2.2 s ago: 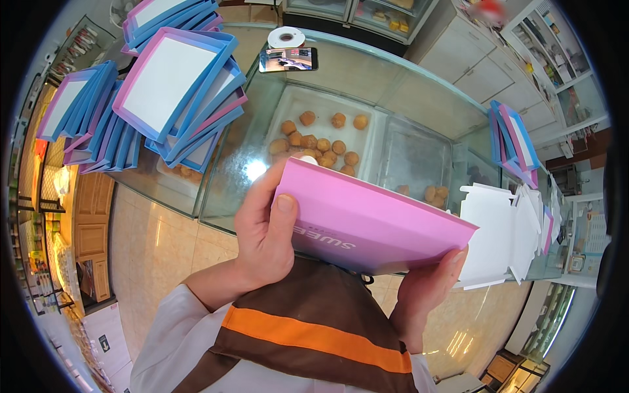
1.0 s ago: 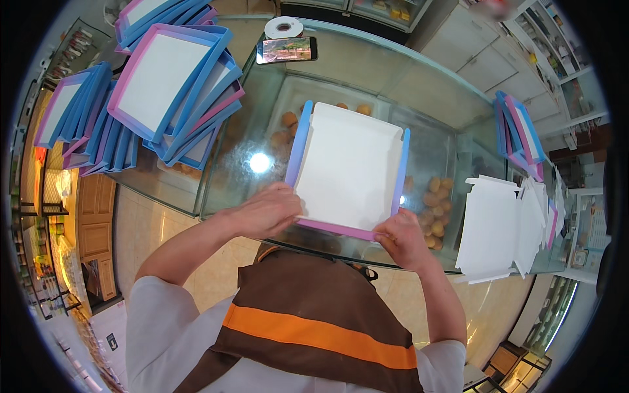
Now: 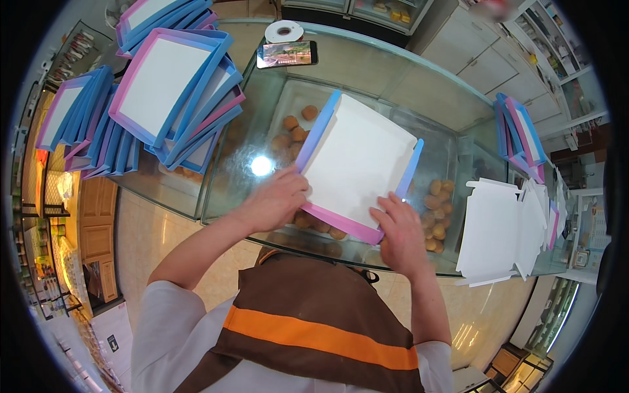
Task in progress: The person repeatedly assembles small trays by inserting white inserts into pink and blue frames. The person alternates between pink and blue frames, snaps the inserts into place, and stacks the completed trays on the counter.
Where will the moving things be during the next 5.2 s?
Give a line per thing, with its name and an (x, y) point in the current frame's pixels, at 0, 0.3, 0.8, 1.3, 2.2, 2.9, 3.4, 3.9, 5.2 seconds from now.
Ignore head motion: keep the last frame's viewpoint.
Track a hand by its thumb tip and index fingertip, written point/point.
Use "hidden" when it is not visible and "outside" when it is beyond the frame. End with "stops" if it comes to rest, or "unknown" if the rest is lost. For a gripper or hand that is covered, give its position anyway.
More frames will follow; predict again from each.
pink and blue cardboard tray: (359, 165) (341, 160) (344, 161) (356, 166) (362, 222) (371, 219) (372, 217) (372, 218) (352, 179)
left hand: (302, 210)/(307, 205) (344, 248)/(351, 238) (351, 249)/(346, 241) (361, 235)/(344, 226) (299, 188)/(315, 159) (300, 185)/(295, 187) (299, 186)/(311, 169) (299, 184)/(308, 186) (295, 222)/(292, 223)
right hand: (385, 230)/(377, 222) (372, 231)/(368, 225) (365, 242)/(366, 232) (381, 233)/(396, 213) (454, 233)/(432, 208) (458, 228)/(445, 224) (453, 238)/(442, 230) (449, 237)/(436, 228) (354, 236)/(354, 231)

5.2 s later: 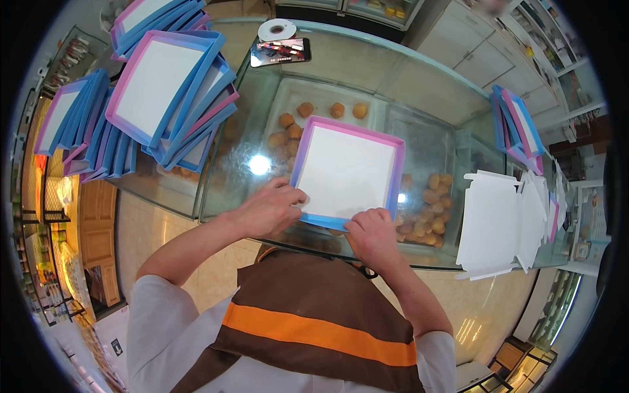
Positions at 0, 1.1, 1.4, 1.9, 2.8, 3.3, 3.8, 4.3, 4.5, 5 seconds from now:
pink and blue cardboard tray: (347, 174) (328, 171) (326, 170) (361, 158) (357, 159) (356, 157) (356, 159) (360, 163) (374, 152) (552, 118)
left hand: (291, 219)/(289, 220) (334, 248)/(337, 237) (335, 247)/(337, 239) (324, 206)/(323, 201) (327, 209)/(325, 202) (328, 209)/(325, 206) (329, 209)/(324, 205) (326, 206)/(318, 191) (291, 203)/(286, 183) (289, 217)/(281, 203)
right hand: (351, 231)/(350, 226) (360, 241)/(358, 228) (351, 244)/(351, 237) (387, 227)/(391, 218) (388, 226)/(397, 216) (392, 226)/(399, 217) (389, 226)/(398, 217) (381, 225)/(390, 220) (396, 219)/(405, 215) (538, 151)/(542, 156)

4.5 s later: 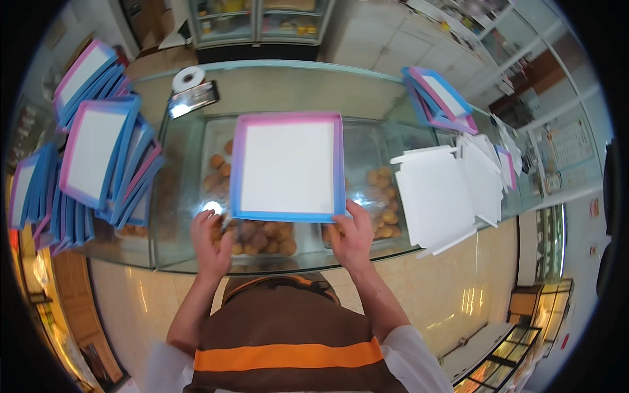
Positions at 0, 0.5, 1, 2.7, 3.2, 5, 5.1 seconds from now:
pink and blue cardboard tray: (288, 167) (462, 76) (448, 93) stops
pink and blue cardboard tray: (434, 198) (434, 198) (431, 195) (300, 228) (279, 248) (275, 215) (275, 214)
left hand: (231, 234)/(221, 217) (235, 248)/(224, 237) (236, 250)/(224, 238) (189, 237)/(220, 234) (155, 272)/(194, 196) (179, 235)/(185, 215) (180, 233)/(185, 214)
right hand: (333, 223)/(338, 216) (463, 113)/(470, 116) (426, 153)/(441, 146) (416, 217)/(390, 177) (409, 213)/(345, 196) (391, 198)/(363, 180) (389, 195)/(365, 180)

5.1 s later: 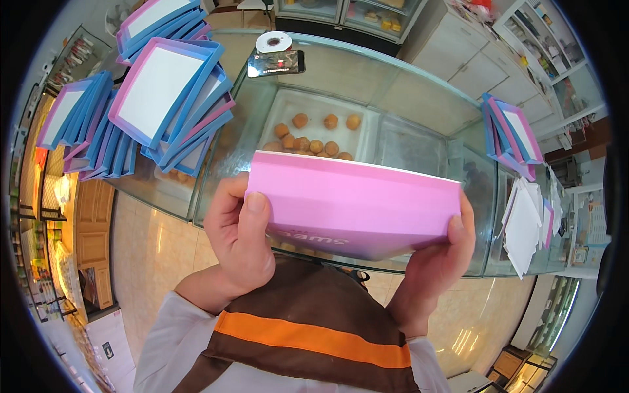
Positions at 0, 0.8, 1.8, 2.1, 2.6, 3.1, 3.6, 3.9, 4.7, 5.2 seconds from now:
pink and blue cardboard tray: (352, 206) (335, 182) (360, 170) (351, 174) (336, 163) (340, 163) (350, 165) (377, 171) (345, 223) (345, 220)
left hand: (250, 201)/(258, 182) (264, 200)/(264, 196) (313, 229)/(317, 224) (287, 215)/(291, 210) (336, 242)/(342, 229) (341, 241)/(335, 233) (333, 221)/(319, 216) (278, 177)/(295, 184) (270, 190)/(294, 172) (269, 197)/(259, 193)
right hand: (461, 219)/(441, 196) (415, 237)/(416, 233) (328, 231)/(326, 224) (364, 234)/(350, 217) (354, 235)/(353, 230) (349, 241)/(350, 232) (369, 221)/(386, 201) (469, 204)/(455, 181) (444, 230)/(411, 200) (436, 236)/(431, 224)

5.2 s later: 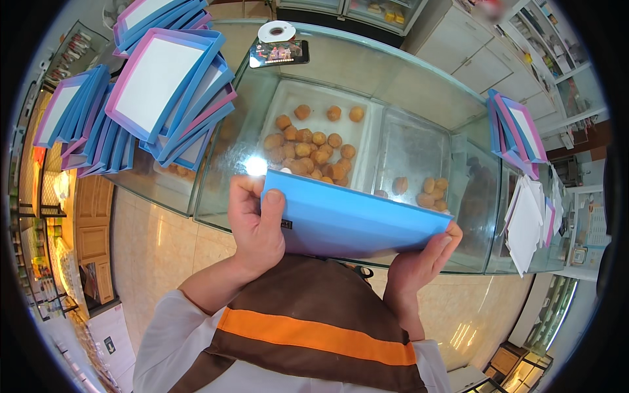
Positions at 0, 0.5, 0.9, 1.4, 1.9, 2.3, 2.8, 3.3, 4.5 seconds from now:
pink and blue cardboard tray: (354, 218) (352, 216) (353, 218) (350, 214) (359, 202) (336, 186) (338, 179) (339, 161) (341, 167)
left hand: (275, 194)/(264, 189) (268, 196)/(267, 194) (276, 192)/(270, 184) (273, 193)/(273, 181) (275, 181)/(283, 180) (284, 224)/(289, 225) (279, 221)/(279, 219) (351, 231)/(353, 223) (287, 207)/(285, 205)
right hand: (445, 235)/(439, 222) (441, 234)/(431, 219) (433, 236)/(431, 232) (433, 228)/(429, 218) (442, 227)/(431, 218) (371, 247)/(367, 240) (384, 234)/(363, 215) (375, 226)/(360, 197) (365, 234)/(368, 230)

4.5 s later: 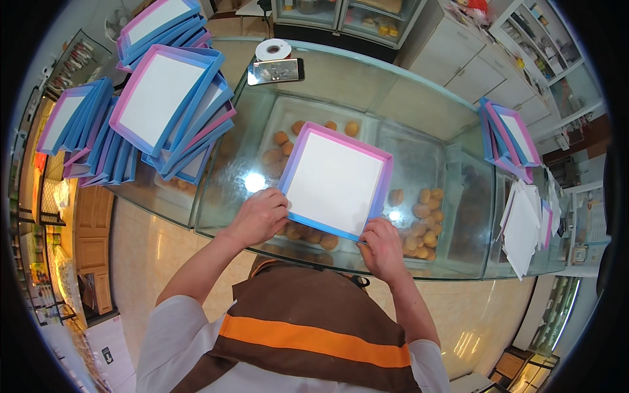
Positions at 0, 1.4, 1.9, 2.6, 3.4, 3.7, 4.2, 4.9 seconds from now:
pink and blue cardboard tray: (336, 181) (343, 175) (343, 175) (343, 175) (343, 175) (343, 175) (343, 175) (494, 144)
left hand: (284, 220)/(283, 218) (287, 220)/(292, 214) (287, 221)/(292, 214) (285, 221)/(290, 213) (290, 210)/(293, 198) (307, 216)/(314, 203) (312, 223)/(318, 205) (279, 235)/(288, 216)
right hand: (361, 245)/(363, 241) (359, 243)/(361, 240) (359, 244)/(361, 239) (360, 243)/(360, 239) (339, 231)/(348, 230) (341, 228)/(352, 226) (343, 226)/(352, 224) (472, 210)/(476, 206)

